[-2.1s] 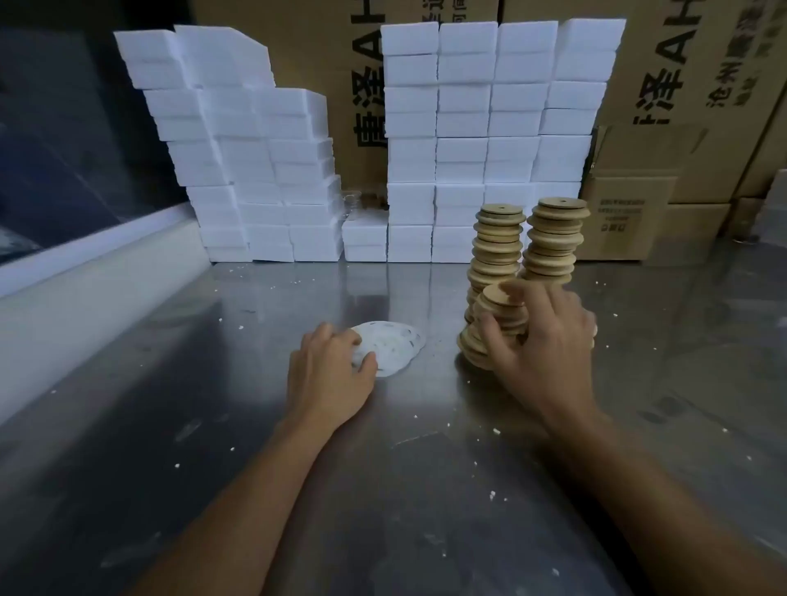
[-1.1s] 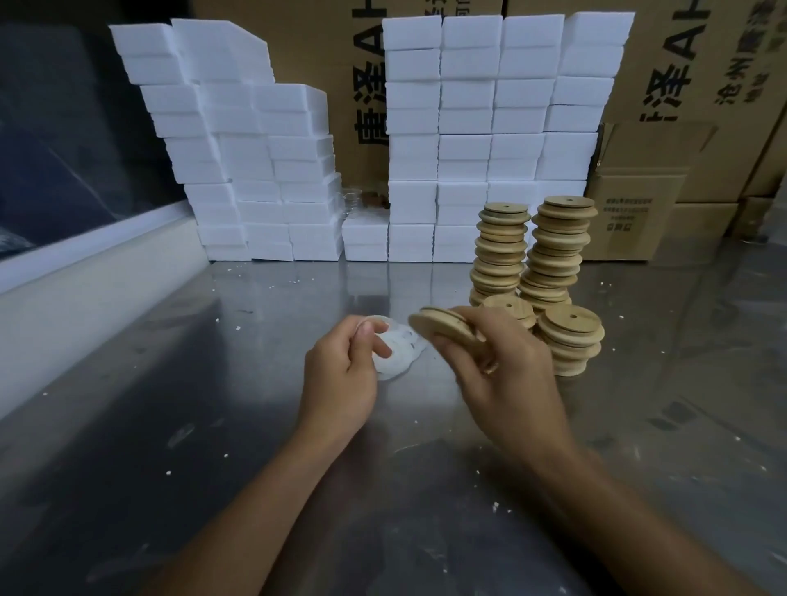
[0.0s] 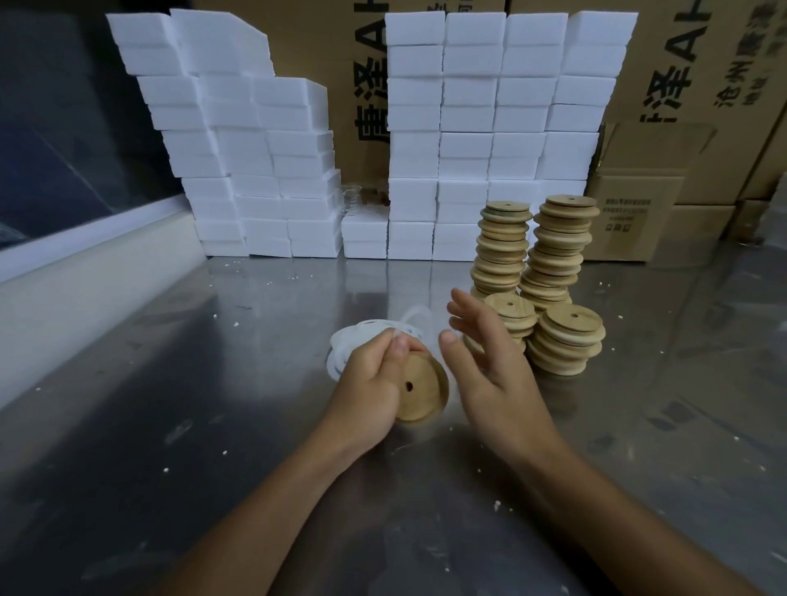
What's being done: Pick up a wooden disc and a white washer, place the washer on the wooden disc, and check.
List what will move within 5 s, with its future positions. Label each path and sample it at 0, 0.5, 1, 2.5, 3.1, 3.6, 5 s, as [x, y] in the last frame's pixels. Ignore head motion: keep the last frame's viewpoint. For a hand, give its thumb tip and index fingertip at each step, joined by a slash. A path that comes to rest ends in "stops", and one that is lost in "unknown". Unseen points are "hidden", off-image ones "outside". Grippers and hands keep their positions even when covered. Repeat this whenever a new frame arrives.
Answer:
round wooden disc with center hole: [416, 387] [426, 380] [401, 350] [423, 372] [423, 376] [421, 369] [424, 375]
translucent white ring washer: [417, 324] [436, 335] [417, 357] [423, 372] [423, 370] [421, 366] [426, 386]
left hand: [401, 332]/[424, 351] [430, 346]/[422, 330] [393, 345]/[401, 320] [410, 332]/[417, 342] [407, 337]/[413, 345] [408, 340]/[414, 348] [425, 375]/[408, 366]
right hand: [441, 335]/[449, 288] [464, 320]/[459, 316] [442, 336]/[433, 338] [438, 342]/[435, 348] [443, 345]/[439, 354] [441, 349]/[439, 352] [439, 368]/[437, 360]

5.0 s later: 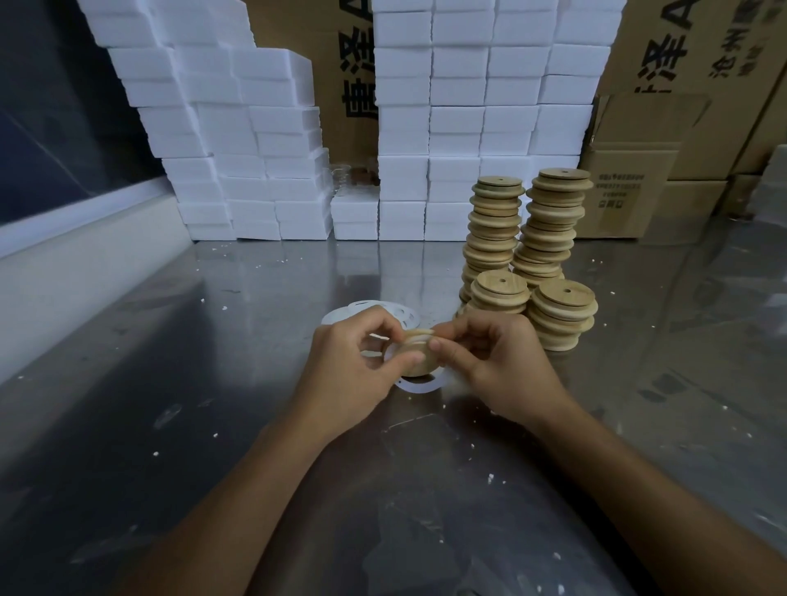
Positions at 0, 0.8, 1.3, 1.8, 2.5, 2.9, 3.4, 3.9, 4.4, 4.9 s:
round wooden disc with center hole: [417, 353] [409, 340] [406, 333] [417, 333] [406, 331] [407, 331] [409, 327] [406, 341] [404, 333] [413, 348]
translucent white ring washer: [418, 364] [409, 345] [406, 338] [416, 330] [407, 333] [407, 334] [410, 328] [406, 340] [405, 334] [413, 348]
left hand: [417, 353]/[400, 345] [396, 336]/[378, 337] [389, 329]/[373, 336] [397, 334]/[380, 334] [396, 326]/[388, 322] [392, 328]/[380, 326] [396, 332]/[385, 313] [407, 337]/[406, 311] [398, 332]/[393, 306] [424, 349]/[422, 324]
right hand: [432, 346]/[430, 338] [437, 337]/[436, 337] [436, 337]/[437, 338] [443, 321]/[443, 326] [435, 328]/[434, 325] [439, 332]/[436, 325] [437, 332]/[439, 332] [438, 338]/[436, 338] [435, 336]/[436, 333] [437, 330]/[431, 325]

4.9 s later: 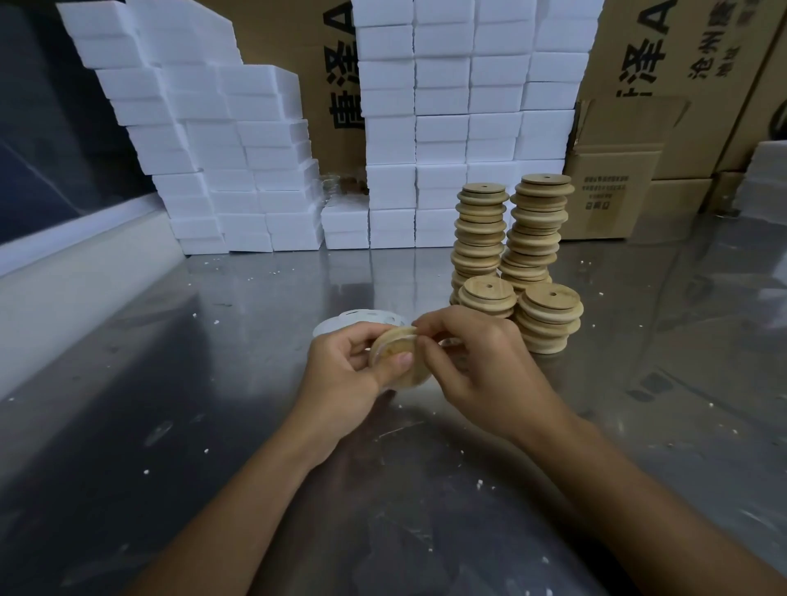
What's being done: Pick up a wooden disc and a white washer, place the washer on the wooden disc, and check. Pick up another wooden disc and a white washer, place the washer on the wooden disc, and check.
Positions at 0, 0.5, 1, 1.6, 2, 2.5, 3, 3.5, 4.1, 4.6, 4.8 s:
round wooden disc with center hole: [401, 356] [395, 352] [397, 348] [392, 330] [402, 320] [333, 303] [261, 338] [253, 300] stops
translucent white ring washer: [401, 356] [395, 353] [398, 350] [392, 330] [404, 320] [336, 305] [264, 340] hidden hidden hidden hidden
round wooden disc with center hole: [551, 299] [551, 299] [551, 299] [551, 299] [551, 299] [551, 299] [551, 299] [551, 299] [543, 296] [544, 296] [535, 289]
left hand: [412, 357]/[409, 333] [407, 358]/[406, 334] [399, 357]/[392, 331] [390, 333]/[368, 319] [377, 330]/[372, 333] [321, 317]/[304, 321] [255, 333]/[239, 344] [284, 341]/[287, 338] [358, 362]/[349, 353] [353, 364]/[343, 369] [355, 364]/[353, 369]
right hand: [423, 338]/[417, 333] [421, 343]/[418, 340] [425, 338]/[421, 341] [419, 334]/[419, 342] [435, 324]/[432, 330] [430, 327]/[430, 328] [434, 335]/[433, 340] [430, 338]/[429, 343] [502, 314]/[524, 285] [517, 296]/[529, 287] [505, 286]/[517, 277]

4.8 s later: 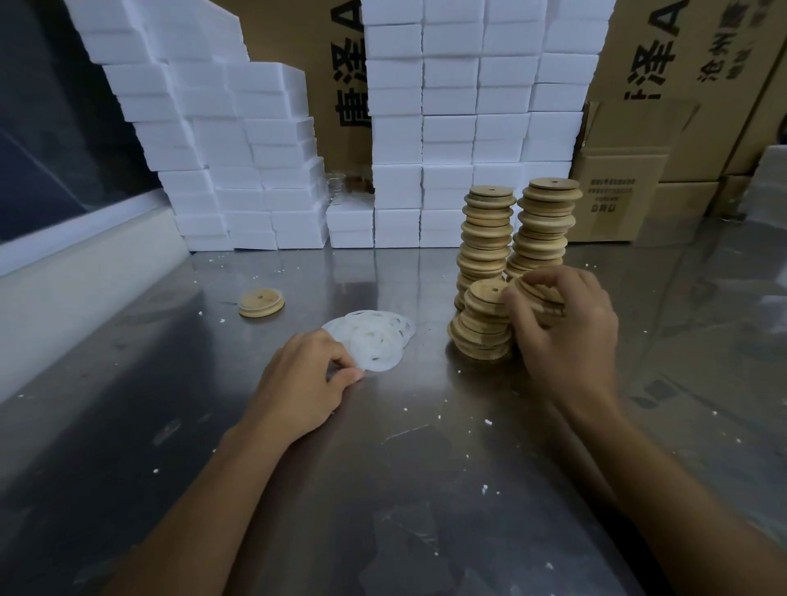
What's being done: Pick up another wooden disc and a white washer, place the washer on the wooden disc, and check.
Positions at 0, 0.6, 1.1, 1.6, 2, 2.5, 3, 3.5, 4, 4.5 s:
round wooden disc with center hole: [542, 296] [433, 334] [442, 342] [439, 346] [436, 343] [418, 356] [416, 355] [407, 351] stops
translucent white ring washer: [348, 360] [352, 352] [376, 305] [412, 336] [415, 339] [405, 351] [407, 346] [405, 350] stops
left hand: [361, 366]/[359, 371] [328, 335]/[353, 337] [365, 316]/[363, 300] [390, 338]/[393, 316] [405, 337]/[393, 323] [406, 341]/[410, 333] [405, 347]/[401, 330] [386, 332]/[385, 336] [389, 341]/[388, 342] [379, 339]/[379, 344]
right hand: [512, 292]/[524, 283] [426, 343]/[427, 323] [442, 351]/[440, 332] [438, 311]/[429, 333] [431, 332]/[429, 339] [425, 338]/[422, 337] [437, 329]/[433, 332] [431, 343]/[431, 347] stops

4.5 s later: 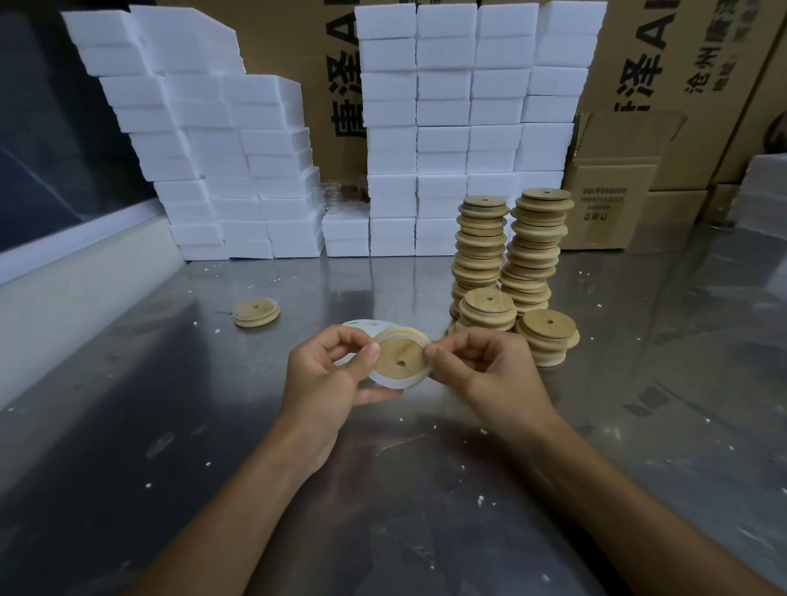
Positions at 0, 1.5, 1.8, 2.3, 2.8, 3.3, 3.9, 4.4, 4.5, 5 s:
round wooden disc with center hole: [401, 356] [386, 368] [390, 371] [384, 366] [381, 363] [385, 357] [390, 373] [390, 371] [391, 368] [405, 373]
translucent white ring washer: [398, 361] [386, 368] [390, 371] [385, 365] [382, 362] [386, 360] [390, 373] [390, 371] [391, 368] [405, 375]
left hand: [375, 349]/[374, 355] [385, 349]/[387, 336] [392, 353]/[396, 340] [384, 344]/[385, 337] [377, 340]/[382, 333] [378, 340]/[377, 333] [398, 361]/[403, 350] [393, 361]/[393, 346] [392, 358]/[389, 344] [407, 370]/[403, 353]
right hand: [427, 351]/[430, 357] [416, 368]/[418, 372] [422, 379]/[426, 377] [411, 369]/[414, 371] [417, 365]/[420, 366] [411, 367]/[416, 372] [417, 363]/[415, 361] [415, 369]/[418, 370] [414, 361]/[420, 369] [424, 361]/[418, 359]

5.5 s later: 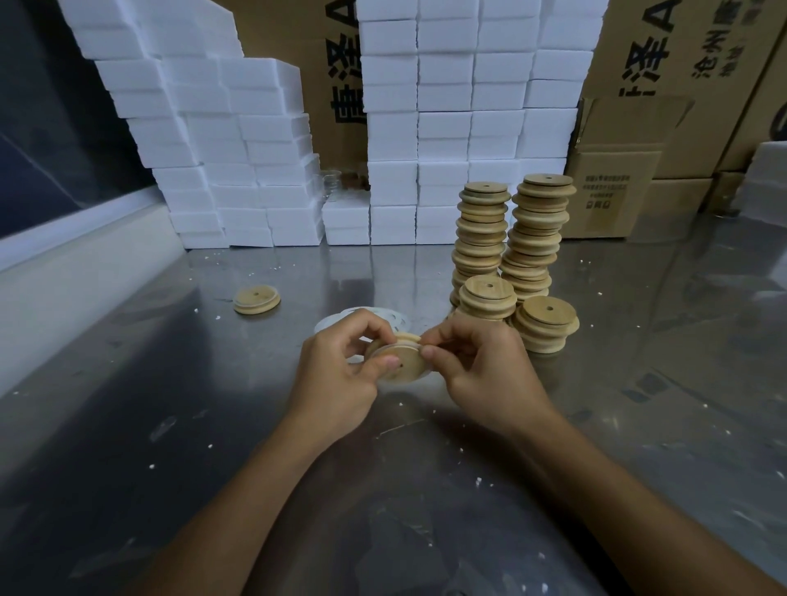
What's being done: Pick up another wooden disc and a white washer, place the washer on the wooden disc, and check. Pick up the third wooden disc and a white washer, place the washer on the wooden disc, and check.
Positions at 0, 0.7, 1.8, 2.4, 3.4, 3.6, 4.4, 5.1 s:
round wooden disc with center hole: [398, 358] [401, 361] [337, 305] [257, 340] [253, 281] [260, 286] stops
translucent white ring washer: [398, 359] [403, 360] [337, 304] [258, 341] [253, 282] [260, 287] hidden hidden
round wooden disc with center hole: [548, 313] [548, 313] [548, 313] [548, 313] [542, 314] [542, 315] [486, 302] [451, 318]
left hand: [398, 356]/[397, 338] [397, 346]/[395, 337] [326, 317]/[299, 296] [274, 337]/[245, 358] [272, 283]/[235, 265] [274, 285]/[246, 278] [367, 365]/[345, 345] [338, 322]/[342, 334]
right hand: [425, 349]/[420, 348] [423, 347]/[420, 350] [436, 322]/[431, 316] [451, 316]/[444, 313] [514, 322]/[528, 301] [514, 323]/[528, 302] [455, 317]/[476, 297] [420, 335]/[446, 304]

